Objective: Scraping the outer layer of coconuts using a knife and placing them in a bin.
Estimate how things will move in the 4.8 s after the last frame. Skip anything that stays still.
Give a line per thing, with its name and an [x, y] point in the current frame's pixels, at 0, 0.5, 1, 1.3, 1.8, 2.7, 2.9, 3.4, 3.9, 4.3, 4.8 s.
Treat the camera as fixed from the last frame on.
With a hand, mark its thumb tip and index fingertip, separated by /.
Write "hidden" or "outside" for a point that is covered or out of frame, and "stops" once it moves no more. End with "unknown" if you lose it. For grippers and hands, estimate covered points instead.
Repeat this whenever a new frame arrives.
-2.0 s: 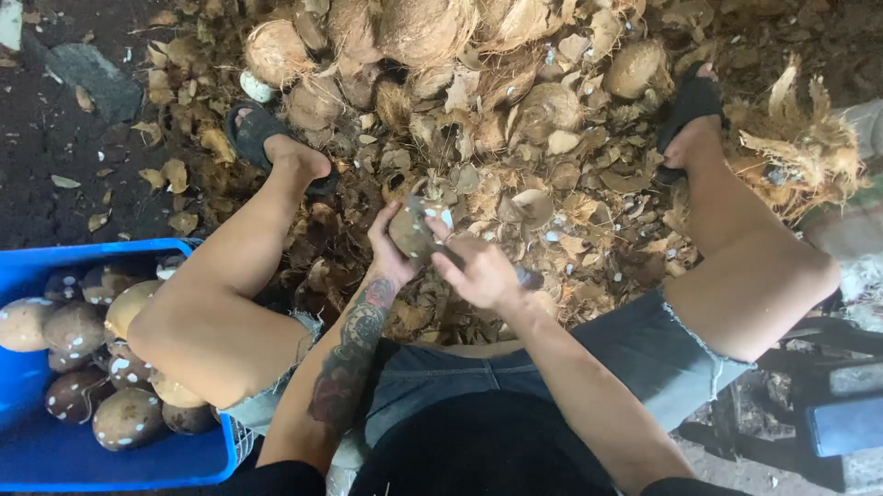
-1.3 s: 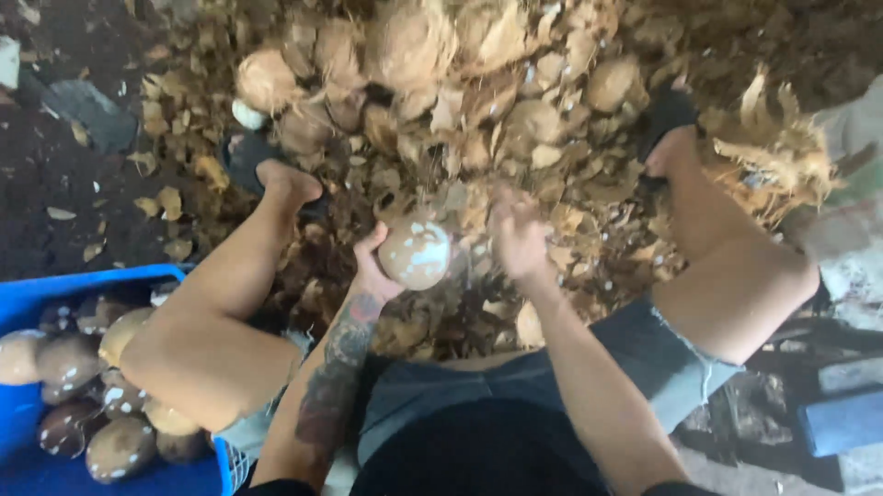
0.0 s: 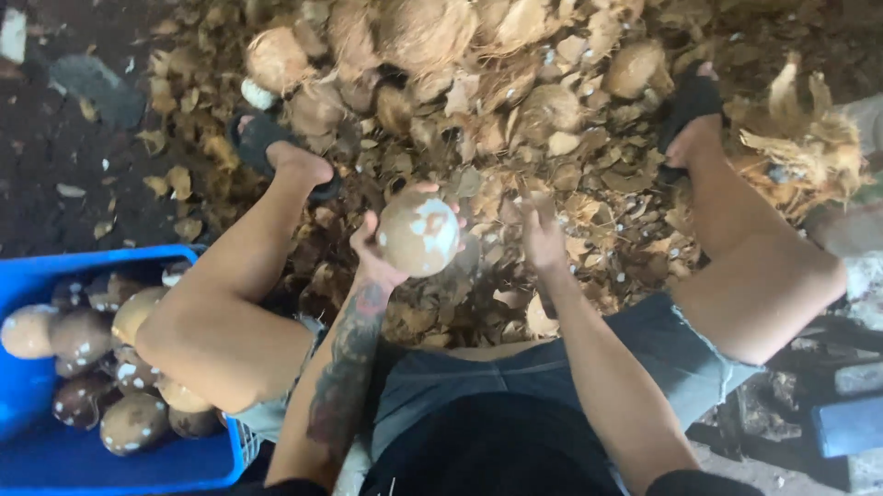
shelled coconut with white patches: [418, 234] [424, 242] [446, 252] [431, 241] [428, 228] [423, 244] [436, 260] [432, 246] [423, 247] [424, 243] [432, 266]
knife: [533, 234] [445, 245] [547, 243] [449, 238] [494, 225] [449, 235] [505, 237] [453, 241] [497, 230] [457, 241] [538, 235]
left hand: [369, 215]/[431, 188] [414, 213]/[429, 218] [436, 251]/[452, 211] [434, 225]/[427, 202] [402, 206]/[422, 192] [419, 225]/[427, 209] [418, 245]/[452, 206] [433, 225]/[439, 216] [414, 224]/[422, 219] [432, 229]/[427, 217] [409, 257]/[430, 224]
right hand: [512, 212]/[517, 217] [438, 260]/[443, 243] [532, 203]/[527, 206] [498, 241]/[490, 229] [482, 228]/[481, 226] [455, 263]/[449, 243] [491, 220]/[478, 209] [458, 269]/[455, 242] [472, 247]/[473, 250] [461, 263]/[453, 235] [525, 209]/[514, 204]

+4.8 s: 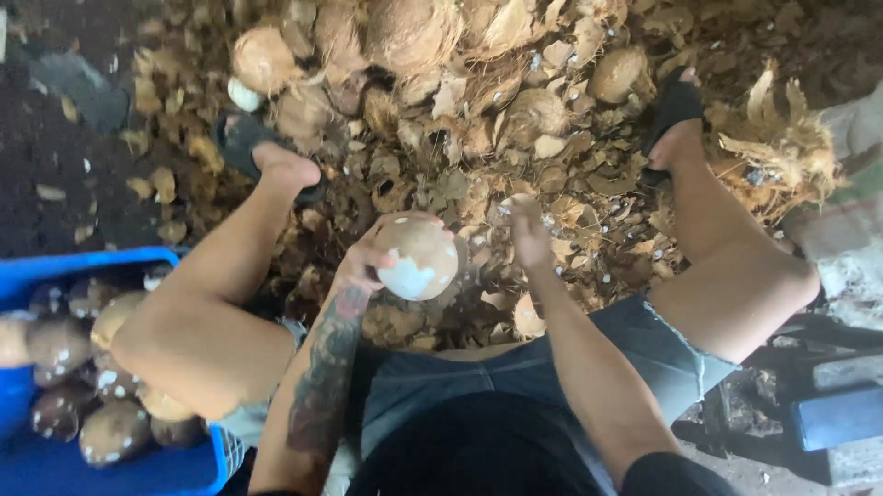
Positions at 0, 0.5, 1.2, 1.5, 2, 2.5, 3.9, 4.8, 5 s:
shelled coconut with white patches: [417, 259] [411, 248] [410, 228] [410, 235] [414, 227] [410, 225] [413, 237] [413, 233] [412, 228]
knife: [524, 234] [444, 219] [520, 234] [429, 234] [463, 226] [490, 212] [459, 244] [473, 247] [440, 249]
left hand: [394, 249]/[417, 217] [395, 208]/[419, 208] [380, 222]/[415, 201] [402, 210]/[414, 211] [395, 197]/[416, 199] [362, 199]/[401, 187] [407, 198]/[422, 210] [399, 194]/[414, 210] [401, 189]/[414, 200]
right hand: [512, 208]/[501, 202] [453, 243]/[444, 235] [503, 207]/[495, 212] [447, 247]/[442, 235] [458, 230]/[455, 235] [479, 202]/[480, 205] [445, 263]/[440, 231] [456, 253]/[450, 239] [453, 278]/[448, 245]

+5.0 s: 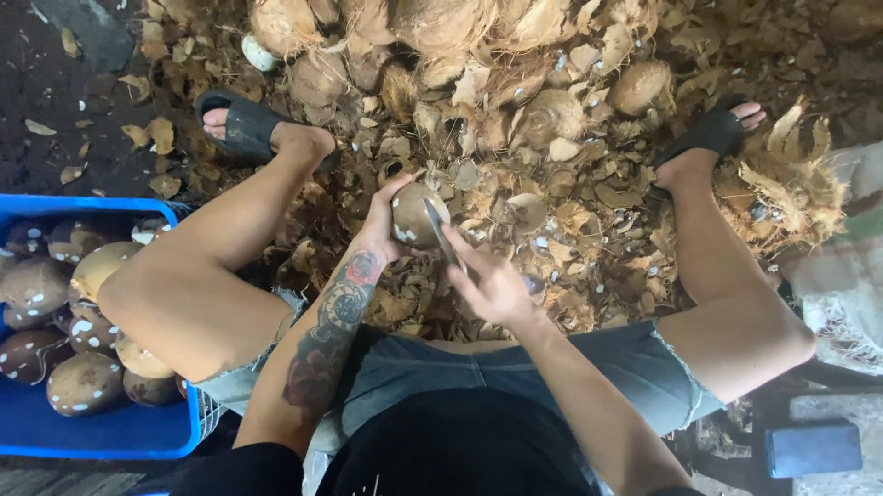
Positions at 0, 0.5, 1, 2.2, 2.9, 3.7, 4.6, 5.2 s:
knife: [446, 241] [473, 230] [467, 236] [446, 225] [440, 239] [464, 224] [474, 225] [446, 229]
left hand: [411, 176]/[422, 188] [416, 183]/[429, 181] [426, 190]/[432, 192] [405, 180]/[429, 183] [405, 177]/[430, 177] [405, 183]/[436, 181] [391, 169]/[433, 163] [411, 185]/[430, 188]
right hand: [457, 271]/[455, 237] [476, 250]/[464, 236] [462, 256]/[455, 240] [458, 254]/[447, 221] [447, 257]/[438, 221] [465, 244]/[456, 237] [465, 243]/[457, 229] [459, 255]/[452, 212]

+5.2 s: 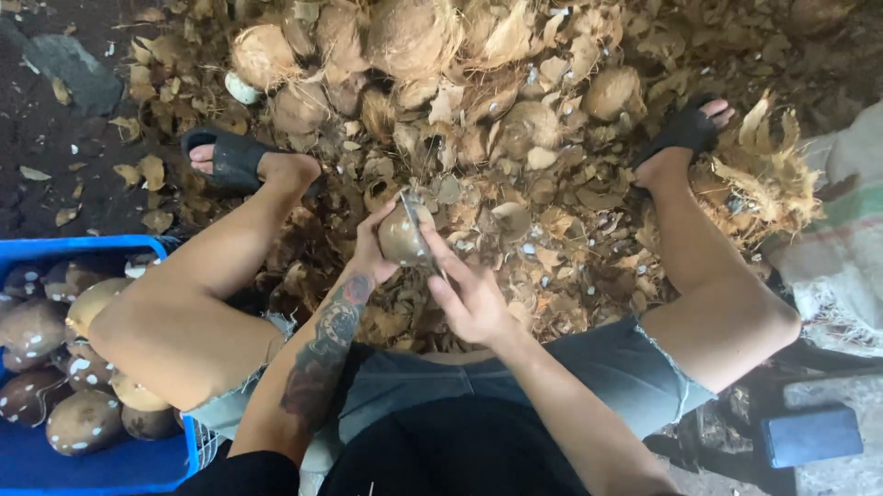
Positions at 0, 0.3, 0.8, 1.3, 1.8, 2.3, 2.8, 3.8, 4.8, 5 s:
knife: [424, 241] [446, 230] [440, 242] [426, 236] [439, 242] [462, 241] [464, 255] [428, 254] [440, 258] [439, 255]
left hand: [393, 202]/[413, 203] [384, 197]/[416, 188] [393, 200]/[412, 196] [404, 203]/[418, 194] [410, 208]/[418, 203] [394, 204]/[410, 200] [387, 209]/[409, 207] [388, 201]/[410, 207] [378, 194]/[399, 202] [378, 197]/[404, 199]
right hand: [437, 265]/[429, 225] [447, 261]/[443, 253] [445, 268]/[435, 226] [444, 270]/[434, 223] [450, 279]/[439, 236] [470, 256]/[461, 240] [462, 262]/[452, 256] [438, 277]/[427, 245] [443, 280]/[434, 236] [436, 275]/[429, 252]

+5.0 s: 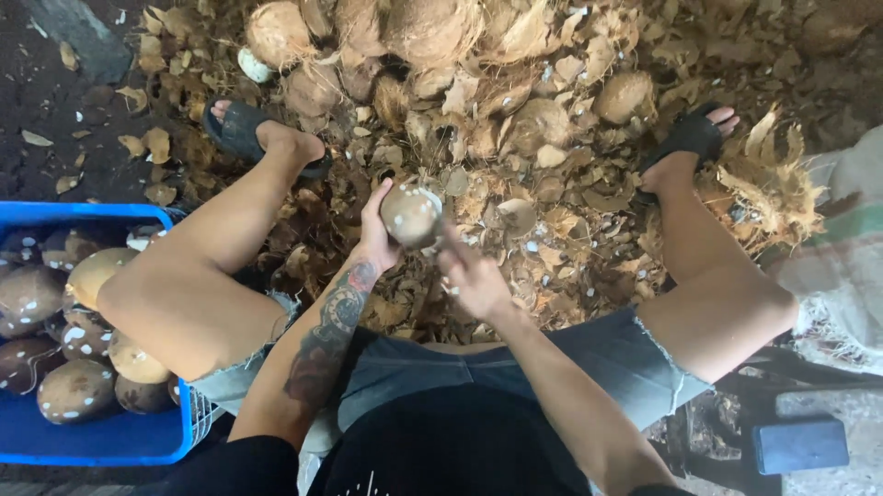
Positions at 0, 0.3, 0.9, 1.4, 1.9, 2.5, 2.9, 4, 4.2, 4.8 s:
shelled coconut with white patches: [411, 215] [413, 218] [415, 219] [407, 238] [408, 231] [328, 145] outside [106, 281] stops
knife: [450, 241] [447, 244] [450, 238] [492, 211] [498, 209] [513, 240] stops
left hand: [388, 181]/[413, 185] [394, 182]/[418, 180] [397, 191]/[418, 188] [397, 207]/[406, 214] [395, 199]/[407, 206] [269, 109]/[323, 100] outside outside/[50, 291] outside/[1, 255] outside/[295, 5]
right hand: [444, 261]/[437, 238] [451, 271]/[447, 223] [441, 261]/[440, 225] [470, 208]/[488, 195] [480, 205]/[501, 196] [346, 120]/[343, 102] outside [116, 210]/[114, 183] [158, 136]/[157, 119] [513, 78]/[510, 86]

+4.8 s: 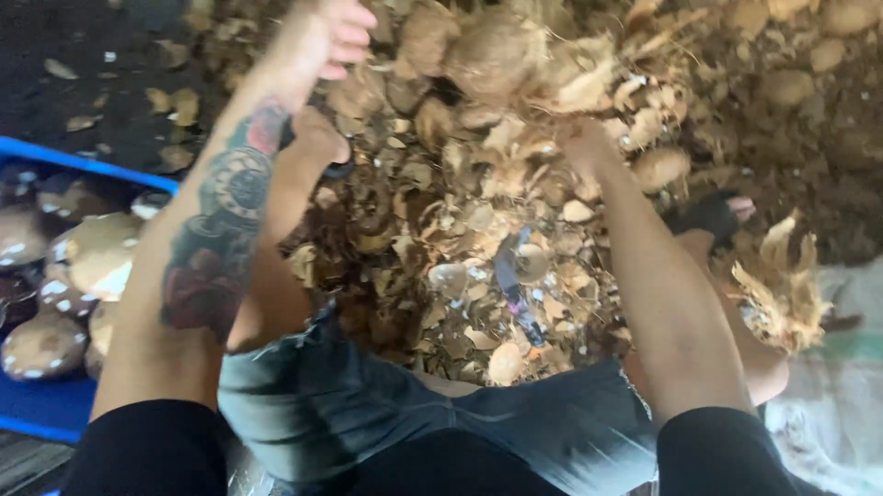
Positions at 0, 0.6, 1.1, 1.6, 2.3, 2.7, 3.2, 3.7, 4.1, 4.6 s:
fibrous brown coconut: [476, 172] [476, 172] [476, 172] [482, 200] [441, 278] [440, 276] [442, 275] [440, 274] [445, 281] [440, 291]
left hand: [344, 1]/[373, 26] [456, 154]/[448, 149] [460, 169]/[462, 161] [495, 188]/[486, 166] [439, 238]/[448, 239] [444, 242]/[450, 235] [452, 245]/[450, 222] [434, 233]/[446, 228] [451, 291]/[458, 240] [419, 273]/[441, 245]
right hand: [566, 141]/[562, 149] [467, 273]/[474, 270] [499, 236]/[496, 226] [467, 225]/[500, 160] [461, 274]/[477, 237] [464, 260]/[468, 247] [474, 241]/[472, 242] [468, 265]/[470, 259] [483, 270]/[487, 281] [495, 271]/[479, 223]

